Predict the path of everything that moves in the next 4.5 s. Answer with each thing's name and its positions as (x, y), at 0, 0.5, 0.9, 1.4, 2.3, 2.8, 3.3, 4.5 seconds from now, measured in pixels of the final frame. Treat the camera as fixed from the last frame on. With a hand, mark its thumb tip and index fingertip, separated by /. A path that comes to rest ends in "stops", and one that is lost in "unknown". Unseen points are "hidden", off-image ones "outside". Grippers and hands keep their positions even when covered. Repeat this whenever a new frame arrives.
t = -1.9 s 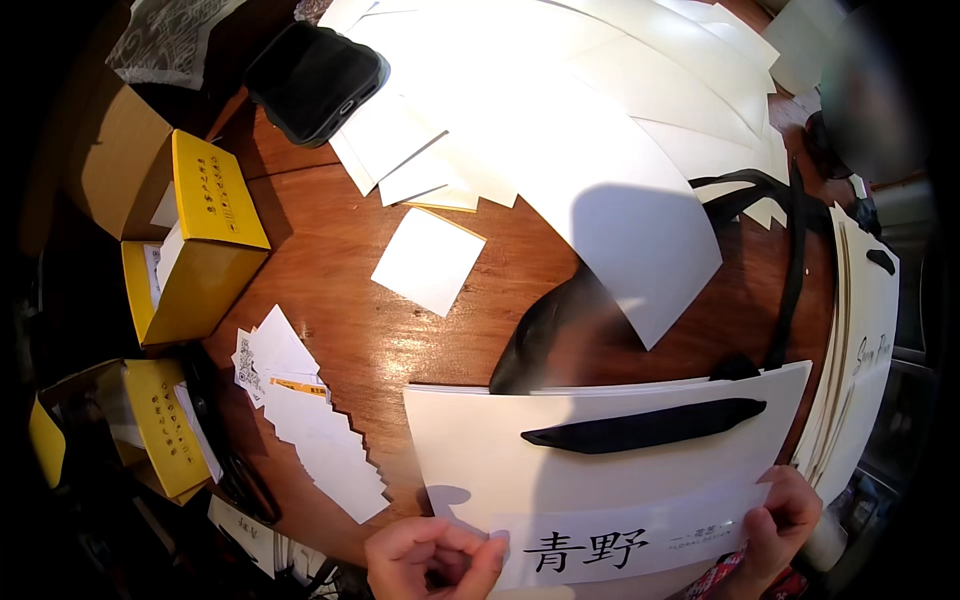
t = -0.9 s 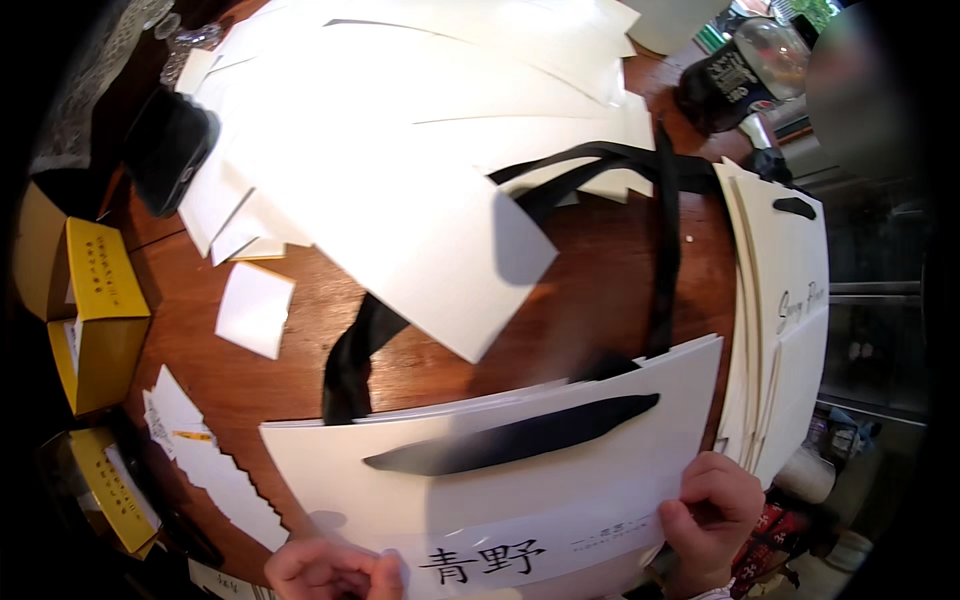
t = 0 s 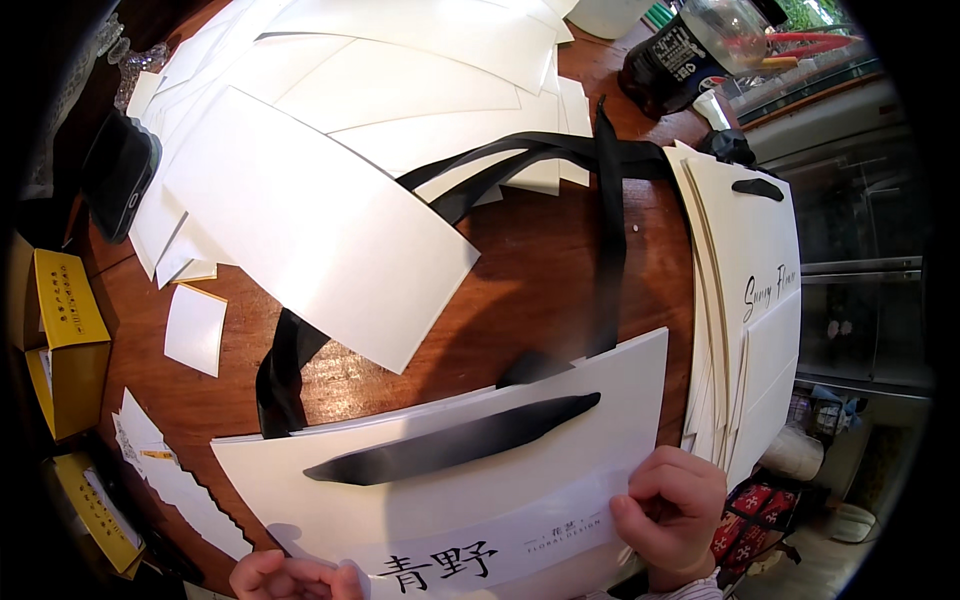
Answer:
white sticker with Chinese lettering: (492, 555) (491, 552) (490, 552) (490, 566) (485, 556) (474, 586) stops
left hand: (343, 568)/(275, 542) (345, 563)/(277, 540) (339, 546)/(274, 519) (326, 532)/(301, 512) (291, 517)/(282, 502) (583, 517)/(579, 474) (432, 596)/(382, 565) (426, 593)/(378, 569)
right hand: (614, 501)/(635, 501) (610, 494)/(630, 498) (608, 482)/(628, 486) (609, 473)/(630, 473) (518, 531)/(583, 445) (574, 486)/(614, 416) (571, 498)/(618, 419) (451, 555)/(438, 515)

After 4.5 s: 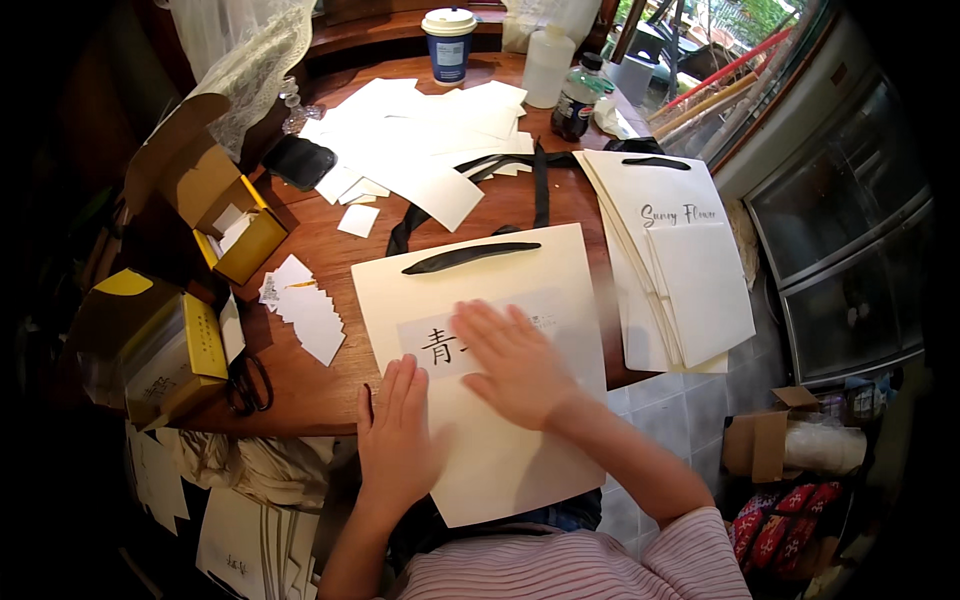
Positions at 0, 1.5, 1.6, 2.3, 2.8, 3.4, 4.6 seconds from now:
white paper bag with black ribbon handles: (492, 367) (721, 181) (722, 174) (777, 269) (658, 274) (498, 336) (514, 344)
long white backing sheet: (425, 183) (425, 183) (425, 183) (461, 229) hidden hidden hidden
left hand: (449, 426)/(419, 373) (400, 448)/(380, 423) (413, 436)/(387, 406) (473, 255)/(472, 210) (392, 77)/(382, 62) (511, 416)/(519, 365) (111, 417)/(112, 410)
right hand: (470, 374)/(462, 318) (779, 374)/(763, 344) (781, 370)/(767, 334) (800, 428)/(793, 387) (652, 443)/(669, 376) (505, 478)/(495, 472) (561, 497)/(562, 483)

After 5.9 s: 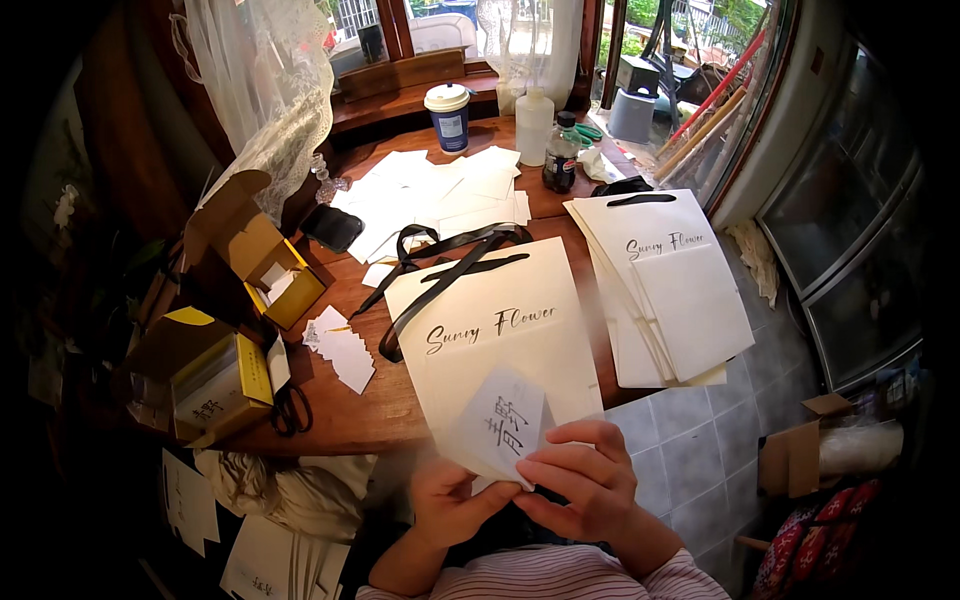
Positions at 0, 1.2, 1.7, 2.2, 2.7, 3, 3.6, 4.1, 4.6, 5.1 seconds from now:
white sticker with Chinese lettering: (502, 423) (512, 466) (499, 461) (508, 453) (510, 447) (511, 446) (520, 453) (549, 483) (649, 426) (750, 423)
long white backing sheet: hidden hidden hidden hidden hidden hidden hidden (534, 520) (484, 404) (422, 193)
left hand: (512, 485)/(513, 460) (551, 521)/(556, 506) (548, 521)/(548, 509) (539, 517)/(541, 503) (541, 514)/(546, 496) (541, 509)/(542, 492) (542, 518)/(543, 505) (512, 539)/(532, 521) (349, 396)/(387, 357) (350, 198)/(370, 183)
right hand: (519, 494)/(528, 466) (569, 516)/(570, 505) (564, 512)/(558, 501) (556, 513)/(556, 497) (566, 509)/(564, 498) (564, 506)/(560, 496) (562, 519)/(569, 506) (597, 517)/(601, 507) (718, 448)/(694, 410) (772, 448)/(768, 410)

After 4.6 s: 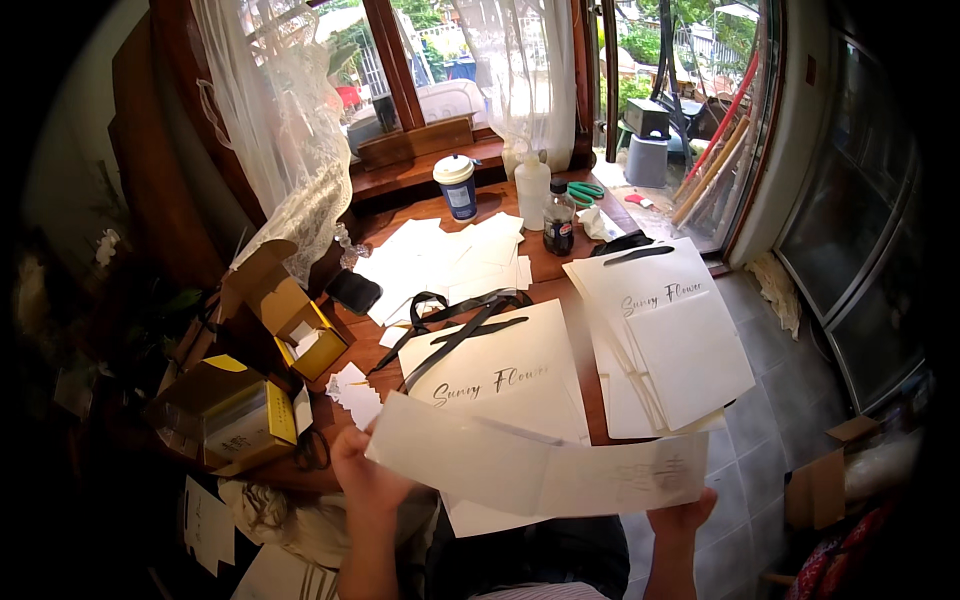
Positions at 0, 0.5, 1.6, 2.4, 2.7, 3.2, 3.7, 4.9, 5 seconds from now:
white sticker with Chinese lettering: (622, 472) (749, 465) (515, 466) (495, 348) (493, 339) (499, 359) (500, 379) (502, 418) (503, 418)
long white backing sheet: (473, 450) (434, 262) (466, 252) stops
left hand: (359, 437)/(391, 407) (369, 267)/(386, 253) (416, 517)/(496, 472) (413, 385)/(407, 363) (422, 371)/(415, 346) (430, 382)/(425, 383) (431, 408)/(428, 398) (435, 444)/(422, 438) (435, 444)/(424, 441)
right hand: (704, 492)/(680, 456) (772, 488)/(768, 450) (566, 533)/(597, 483) (582, 342)/(584, 343) (573, 321)/(574, 324) (568, 346)/(569, 350) (571, 361)/(572, 363) (577, 403)/(582, 400) (578, 403)/(582, 401)

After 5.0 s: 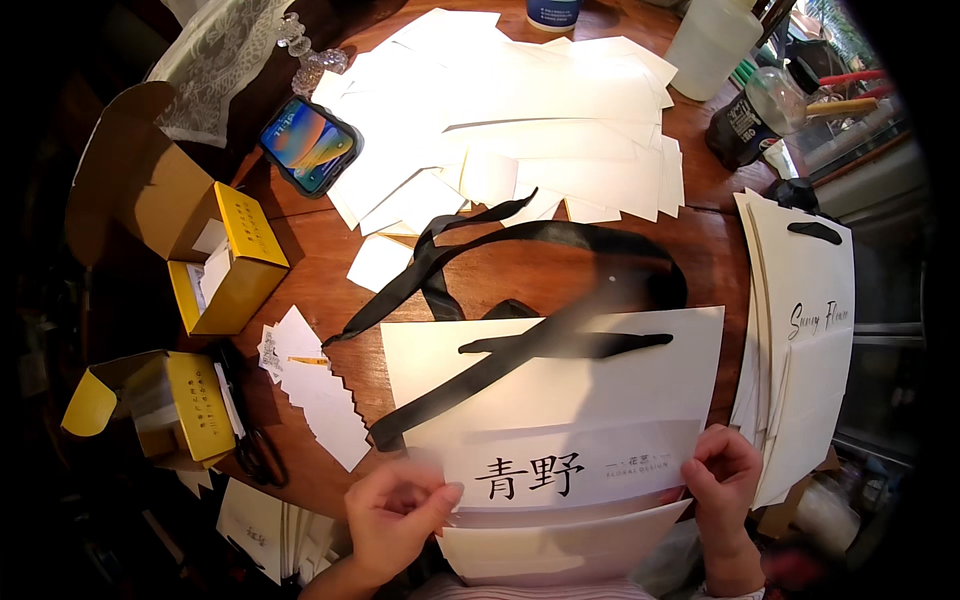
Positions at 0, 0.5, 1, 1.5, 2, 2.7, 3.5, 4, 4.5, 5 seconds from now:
left hand: (452, 490)/(434, 483) (438, 464)/(426, 464) (444, 465)/(438, 465) (444, 468)/(406, 422) (442, 472)/(394, 422) (451, 491)/(393, 438) (452, 480)/(390, 427) (450, 477)/(393, 423) (452, 476)/(404, 426) (450, 476)/(408, 430)
right hand: (685, 462)/(693, 462) (687, 449)/(692, 448) (692, 440)/(698, 445) (679, 456)/(682, 459) (672, 460)/(672, 464) (672, 482)/(677, 482) (673, 474)/(677, 477) (668, 471)/(671, 475) stops

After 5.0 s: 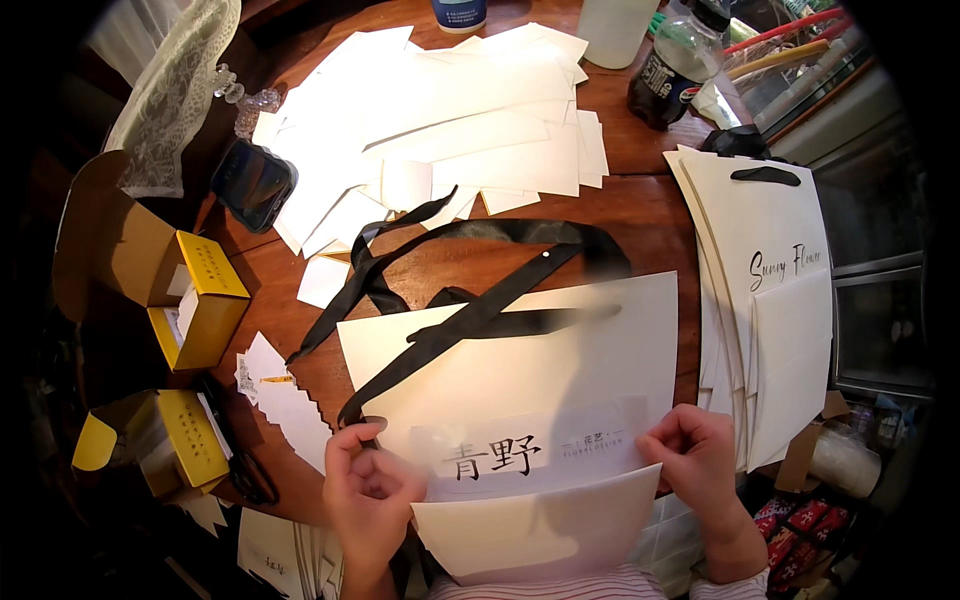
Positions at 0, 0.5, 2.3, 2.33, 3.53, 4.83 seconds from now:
white paper bag with black ribbon handles: (518, 432) (515, 453) (511, 474) (512, 472) (503, 468) (521, 452)
white sticker with Chinese lettering: (534, 450) (530, 451) (525, 480) stops
left hand: (422, 471)/(376, 431) (397, 498)/(414, 472) (461, 583)/(452, 557) (461, 583)/(452, 557) outside/(449, 565) (426, 505)/(425, 525)
right hand: (644, 439)/(655, 447) (617, 440)/(617, 412) (543, 533)/(491, 509) (536, 534)/(484, 509) (489, 504)/(447, 501) (632, 479)/(632, 404)

